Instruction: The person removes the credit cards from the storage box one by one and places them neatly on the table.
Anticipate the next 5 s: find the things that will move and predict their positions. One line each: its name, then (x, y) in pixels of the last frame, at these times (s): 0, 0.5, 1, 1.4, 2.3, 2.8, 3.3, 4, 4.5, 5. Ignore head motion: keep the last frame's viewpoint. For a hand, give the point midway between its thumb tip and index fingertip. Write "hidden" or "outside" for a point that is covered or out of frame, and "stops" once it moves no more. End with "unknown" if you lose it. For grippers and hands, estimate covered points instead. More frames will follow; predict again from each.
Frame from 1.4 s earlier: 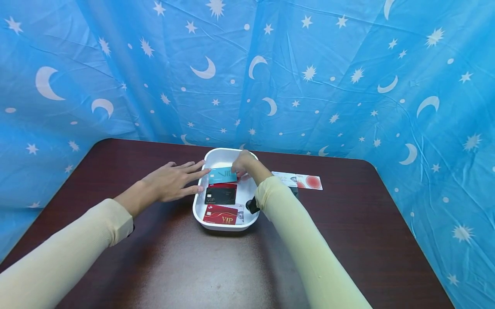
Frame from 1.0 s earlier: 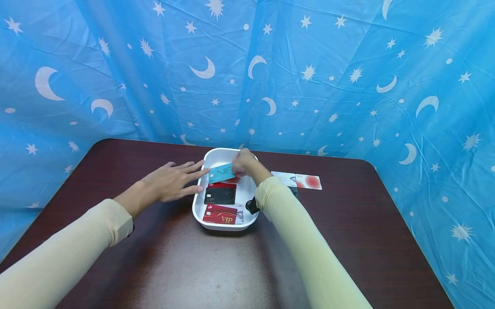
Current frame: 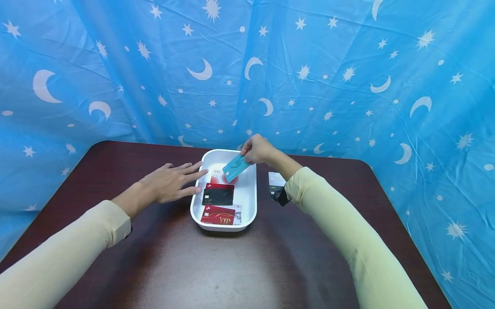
teal VIP card: (236, 167) (266, 155) (290, 161) (302, 169) (314, 188) (312, 193) (311, 194) stops
right hand: (238, 159) (270, 149) (295, 154) (307, 163) (319, 182) (317, 188) (316, 193) (314, 193) (313, 190) (312, 189)

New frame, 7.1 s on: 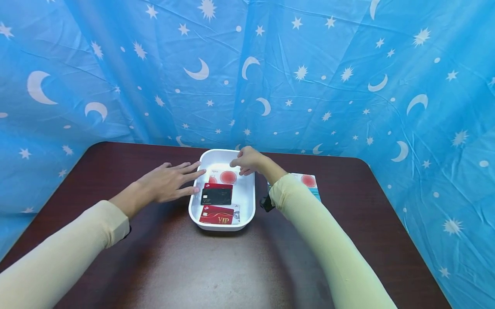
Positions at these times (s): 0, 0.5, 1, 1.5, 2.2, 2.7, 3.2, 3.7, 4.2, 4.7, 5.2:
white card with red circles: (224, 177) (224, 177) (224, 177) (218, 176) (216, 175) (216, 175) (217, 173) (215, 170) (228, 162) (247, 159) (273, 168)
right hand: (228, 162) (224, 168) (224, 167) (221, 165) (222, 163) (222, 165) (226, 165) (224, 162) (233, 157) (254, 153) (279, 162)

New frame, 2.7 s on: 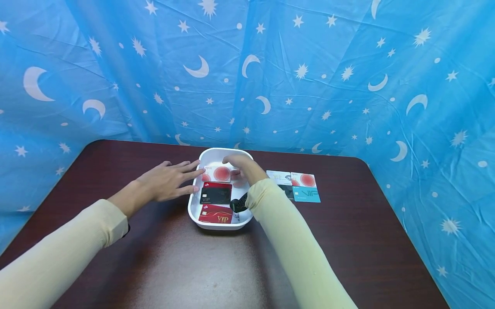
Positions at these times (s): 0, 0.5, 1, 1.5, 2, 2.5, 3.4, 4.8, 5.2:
white card with red circles: (216, 173) (217, 172) (215, 169) (228, 161) (247, 158) (273, 167) (286, 196) (285, 204) (283, 206)
right hand: (222, 163) (226, 164) (224, 161) (233, 156) (254, 152) (279, 161) (291, 188) (290, 199) (289, 200)

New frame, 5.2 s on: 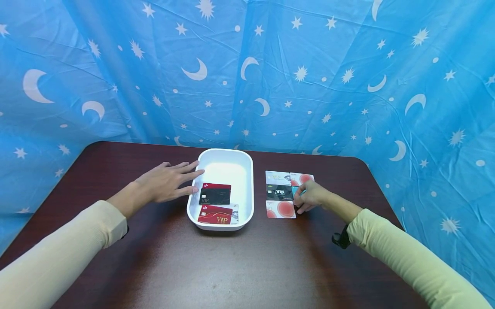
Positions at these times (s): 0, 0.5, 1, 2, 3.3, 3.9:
right hand: (288, 203) (288, 196) (267, 167) (225, 175) (217, 178) (216, 176)

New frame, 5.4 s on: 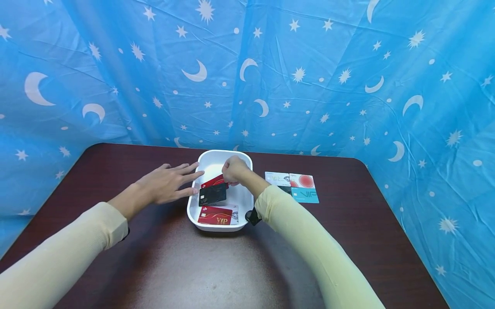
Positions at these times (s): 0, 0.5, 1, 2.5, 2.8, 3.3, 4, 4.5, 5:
red VIP card: (215, 182) (227, 177) (246, 169) (311, 191) (314, 198) (314, 207) (312, 211) stops
right hand: (218, 177) (227, 169) (248, 159) (314, 183) (317, 190) (316, 200) (314, 206) (312, 207) (309, 196)

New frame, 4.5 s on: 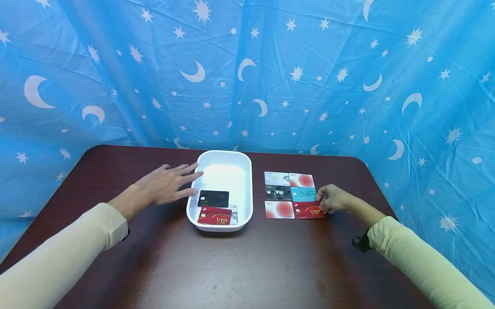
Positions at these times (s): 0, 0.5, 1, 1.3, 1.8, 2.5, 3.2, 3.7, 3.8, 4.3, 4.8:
right hand: (312, 206) (308, 196) (281, 162) (257, 159) (229, 173) (221, 178) (213, 183) (209, 184) (209, 183) (211, 179) (206, 189)

